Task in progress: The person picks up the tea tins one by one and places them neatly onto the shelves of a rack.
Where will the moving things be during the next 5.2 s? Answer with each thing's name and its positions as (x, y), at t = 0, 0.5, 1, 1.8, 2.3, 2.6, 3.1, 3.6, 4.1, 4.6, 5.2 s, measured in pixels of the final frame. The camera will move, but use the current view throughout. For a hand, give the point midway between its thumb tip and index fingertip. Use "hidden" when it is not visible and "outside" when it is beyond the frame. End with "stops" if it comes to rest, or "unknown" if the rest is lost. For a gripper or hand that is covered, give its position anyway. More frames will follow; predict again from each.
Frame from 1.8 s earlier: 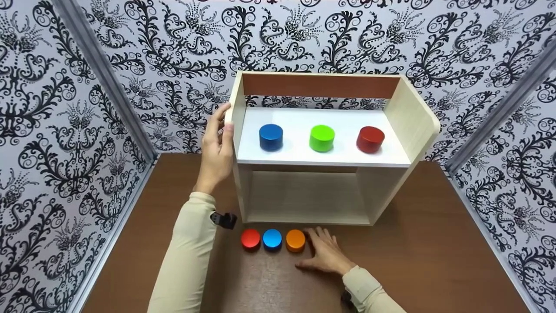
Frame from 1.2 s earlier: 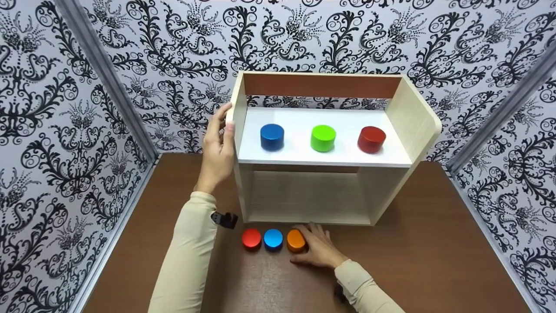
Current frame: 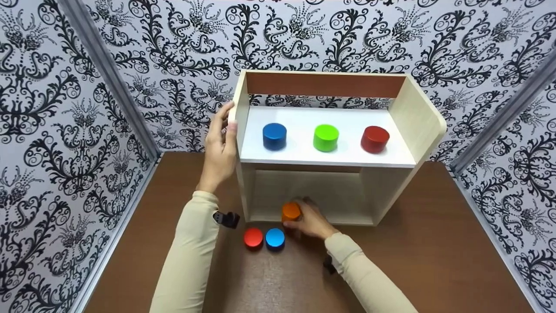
orange round tea tin: (291, 213) (282, 205) (282, 203) (274, 204) stops
right hand: (288, 216) (281, 208) (281, 206) (274, 206) (273, 206) (276, 207) (281, 209) (289, 221) (292, 240) (281, 245) (275, 242)

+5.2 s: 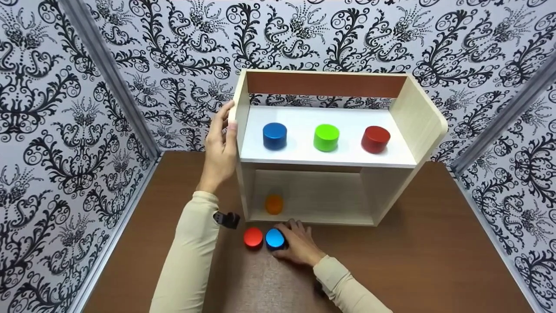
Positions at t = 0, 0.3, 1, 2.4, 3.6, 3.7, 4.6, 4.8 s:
blue round tea tin: (275, 239) (282, 235) (306, 210) (309, 205) stops
right hand: (275, 242) (280, 238) (306, 212) (311, 207) (286, 230) (281, 233) (259, 245) (258, 244)

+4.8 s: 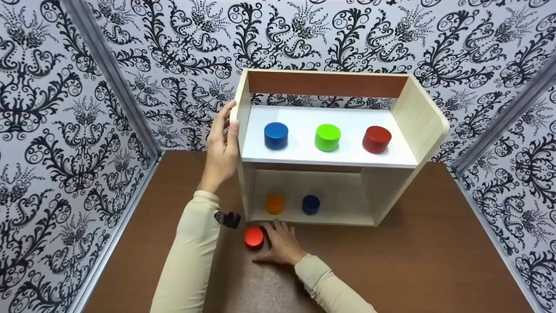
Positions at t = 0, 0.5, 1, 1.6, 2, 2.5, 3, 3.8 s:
red round tea tin: (254, 237) (254, 237) (254, 238) (259, 239) (278, 241) (320, 232) (342, 208) (341, 205)
right hand: (258, 243) (254, 242) (251, 243) (257, 242) (275, 244) (316, 234) (339, 213) (342, 208)

